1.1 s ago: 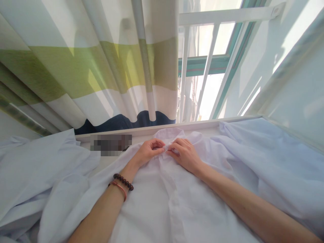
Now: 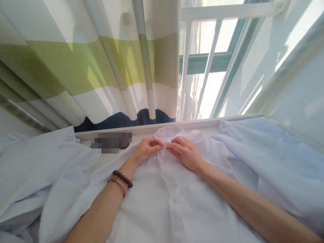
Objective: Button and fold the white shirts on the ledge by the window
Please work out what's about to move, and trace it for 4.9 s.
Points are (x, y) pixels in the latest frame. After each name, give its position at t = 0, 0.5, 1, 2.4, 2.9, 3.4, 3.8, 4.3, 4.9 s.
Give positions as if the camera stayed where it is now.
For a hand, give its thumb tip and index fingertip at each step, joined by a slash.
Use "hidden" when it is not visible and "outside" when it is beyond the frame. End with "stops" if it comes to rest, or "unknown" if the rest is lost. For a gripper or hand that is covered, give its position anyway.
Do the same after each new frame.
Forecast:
white collared button-up shirt: (174, 188) (175, 188) (174, 188) (174, 188) (167, 180) (166, 176) (170, 162) (167, 171) (168, 174)
left hand: (164, 147)/(163, 146) (165, 147)/(163, 145) (164, 146)/(162, 144) (153, 140)/(155, 130) (155, 124)/(155, 115) (152, 128)/(151, 127) (150, 103)/(150, 103) (141, 141)/(140, 129) (151, 150)/(152, 141)
right hand: (168, 148)/(167, 149) (168, 148)/(165, 149) (169, 148)/(165, 150) (182, 137)/(179, 131) (178, 126)/(177, 119) (181, 129)/(182, 126) (189, 96)/(188, 92) (173, 138)/(174, 126) (174, 138)/(175, 126)

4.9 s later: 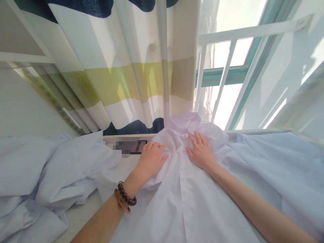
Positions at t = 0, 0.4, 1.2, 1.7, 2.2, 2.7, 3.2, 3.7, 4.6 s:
left hand: (166, 157)/(168, 148) (160, 160)/(154, 167) (181, 141)/(175, 151) (180, 142)/(177, 134) (178, 141)/(182, 137) (180, 135)/(180, 138) (185, 143)/(182, 137) (180, 141)/(180, 142) (184, 139)/(185, 141)
right hand: (189, 147)/(190, 135) (190, 151)/(190, 141) (190, 145)/(183, 139) (185, 143)/(185, 138) (188, 140)/(189, 147) (194, 139)/(191, 139) (191, 135)/(193, 144) (194, 136)/(196, 143) (192, 135)/(192, 141)

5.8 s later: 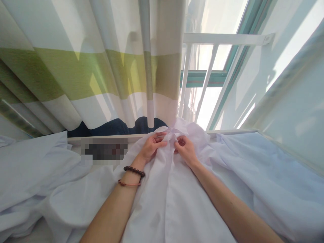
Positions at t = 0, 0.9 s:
left hand: (168, 144)/(167, 135) (170, 144)/(170, 147)

